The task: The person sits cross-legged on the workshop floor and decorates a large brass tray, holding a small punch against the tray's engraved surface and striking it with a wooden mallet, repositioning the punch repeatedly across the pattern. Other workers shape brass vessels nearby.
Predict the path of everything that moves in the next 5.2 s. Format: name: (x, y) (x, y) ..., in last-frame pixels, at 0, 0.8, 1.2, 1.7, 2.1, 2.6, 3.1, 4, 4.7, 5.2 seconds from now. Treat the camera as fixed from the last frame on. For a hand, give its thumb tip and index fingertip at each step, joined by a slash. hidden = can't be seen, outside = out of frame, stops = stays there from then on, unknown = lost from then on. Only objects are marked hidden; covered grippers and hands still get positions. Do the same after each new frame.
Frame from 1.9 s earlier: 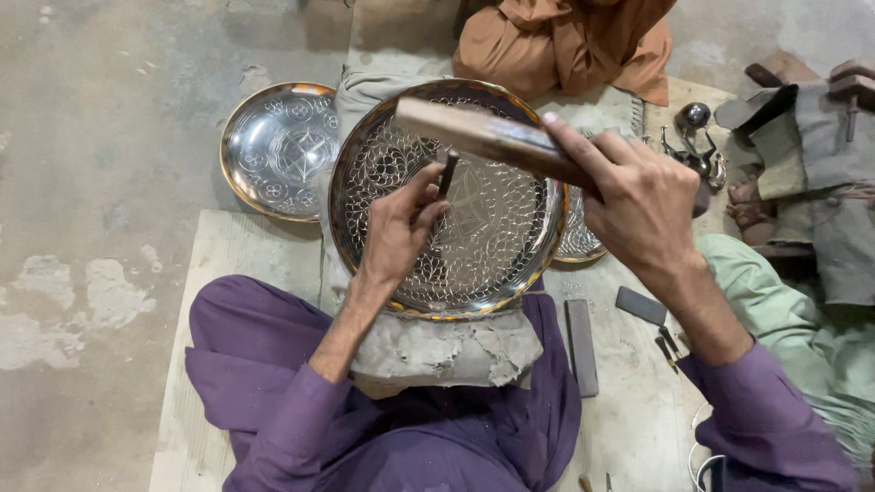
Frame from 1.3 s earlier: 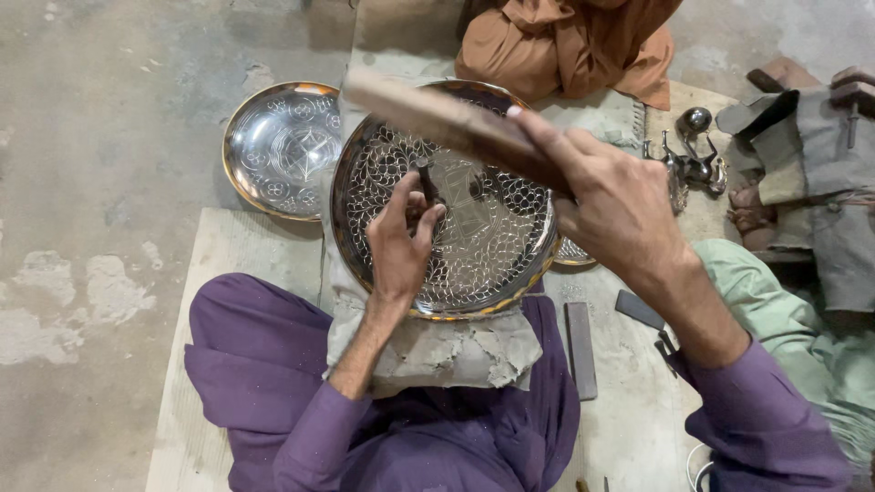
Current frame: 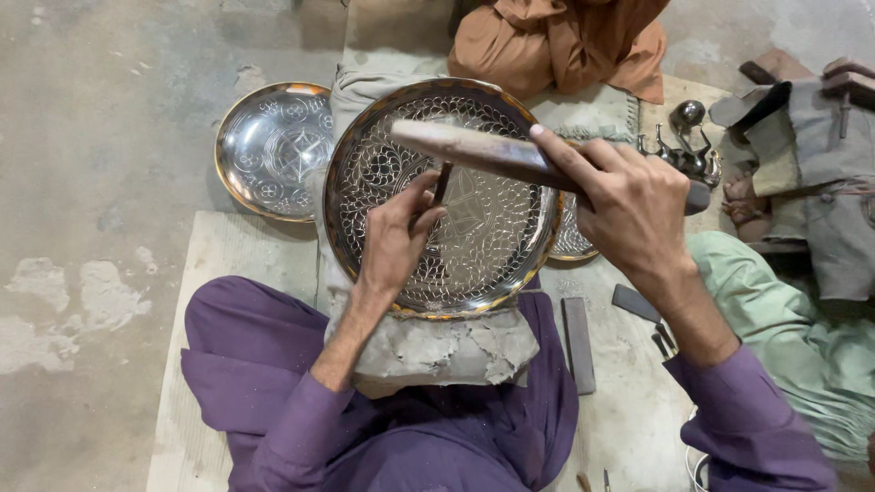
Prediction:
long wooden mallet: (536, 163) (541, 139) (541, 170) (561, 188) (570, 237) (600, 183) (553, 58) (590, 228) (582, 235) (588, 210)
small dark metal punch: (442, 184) (449, 191) (445, 189) (443, 191) (297, 220) (303, 249) (383, 218) (484, 213) stops
left hand: (442, 209)/(438, 172) (445, 213)/(447, 179) (445, 214)/(440, 176) (434, 210)/(437, 175) (331, 245)/(300, 209) (328, 275)/(302, 240) (396, 245)/(382, 204) (462, 233)/(488, 201) (465, 232)/(494, 202) (463, 228)/(488, 194)
right hand: (583, 178)/(537, 126) (587, 190)/(575, 120) (589, 188)/(545, 142) (600, 221)/(571, 167) (532, 276)/(548, 257) (551, 224)/(574, 211) (534, 129)/(554, 101) (557, 295)/(581, 262) (564, 287)/(598, 238) (569, 272)/(595, 217)

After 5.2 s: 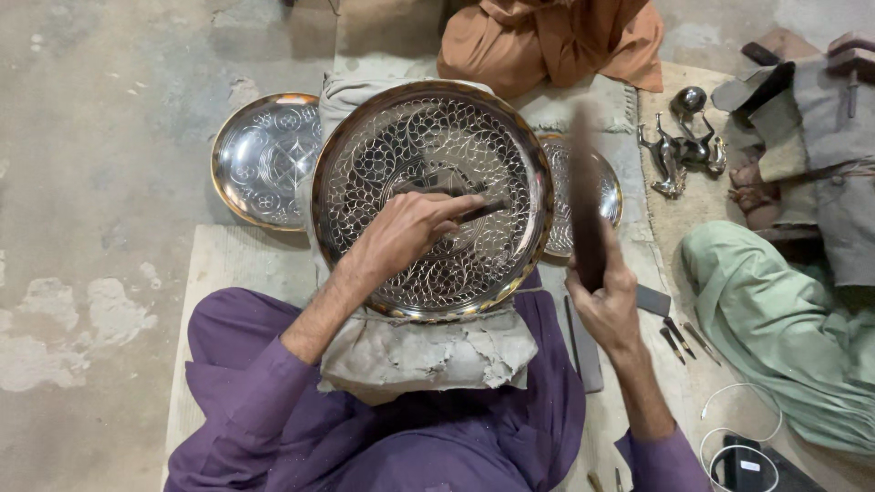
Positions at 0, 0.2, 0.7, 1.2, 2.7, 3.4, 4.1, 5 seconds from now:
long wooden mallet: (587, 205) (594, 195) (556, 147) (488, 143) (500, 170) (529, 183) (573, 215) (535, 207)
small dark metal punch: (479, 212) (474, 209) (458, 201) (430, 202) (423, 205) (471, 205) (472, 201) (476, 211)
left hand: (459, 229)/(483, 194) (454, 229)/(475, 190) (445, 223)/(453, 186) (435, 217)/(428, 191) (435, 219)/(422, 198) (455, 232)/(471, 196) (456, 224)/(475, 186) (459, 230)/(481, 193)
right hand: (570, 269)/(594, 212) (579, 259)/(599, 201) (585, 222)/(582, 151) (560, 178)/(526, 121) (548, 169)/(522, 144) (571, 240)/(574, 199) (558, 278)/(576, 245) (568, 271)/(575, 213)

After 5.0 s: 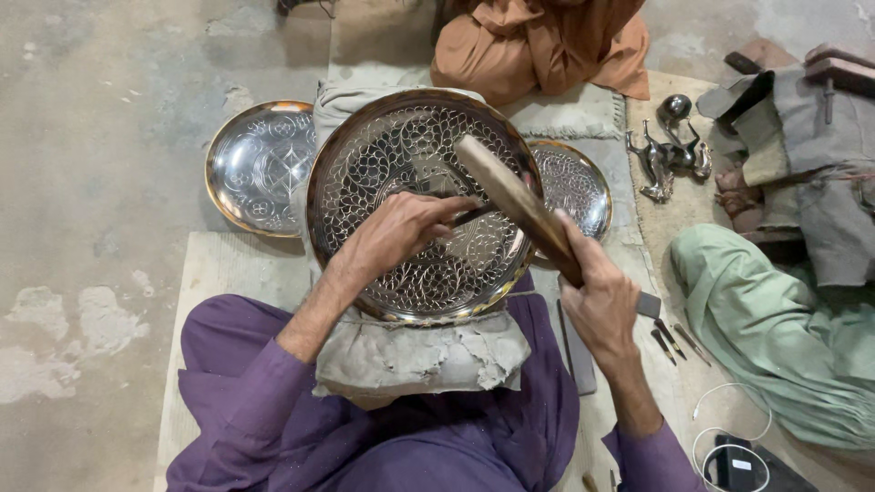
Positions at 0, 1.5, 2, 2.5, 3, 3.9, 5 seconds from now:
long wooden mallet: (526, 212) (522, 175) (566, 222) (592, 259) (582, 263) (564, 262) (526, 255)
small dark metal punch: (469, 216) (449, 208) (469, 224) (475, 240) (473, 244) (472, 247) (467, 243)
left hand: (452, 235)/(474, 198) (438, 233)/(449, 202) (439, 244)/(474, 209) (450, 250)/(481, 226) (446, 248)/(476, 227) (442, 244)/(473, 230) (433, 250)/(468, 230)
right hand: (560, 274)/(566, 217) (569, 235)/(556, 179) (563, 273)/(574, 235) (546, 296)/(563, 271) (540, 299)/(556, 280) stops

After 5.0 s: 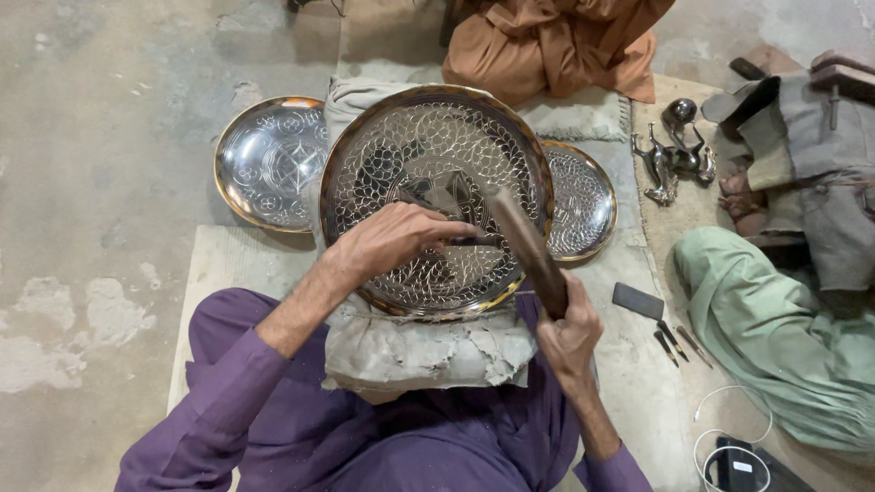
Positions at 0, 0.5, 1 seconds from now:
long wooden mallet: (530, 254) (532, 248) (566, 185)
small dark metal punch: (473, 241) (452, 210) (365, 199)
left hand: (440, 247)/(474, 228) (437, 230)/(458, 197) (383, 224)/(361, 184)
right hand: (543, 299)/(554, 277) (546, 298)/(557, 271) (529, 248)/(551, 223)

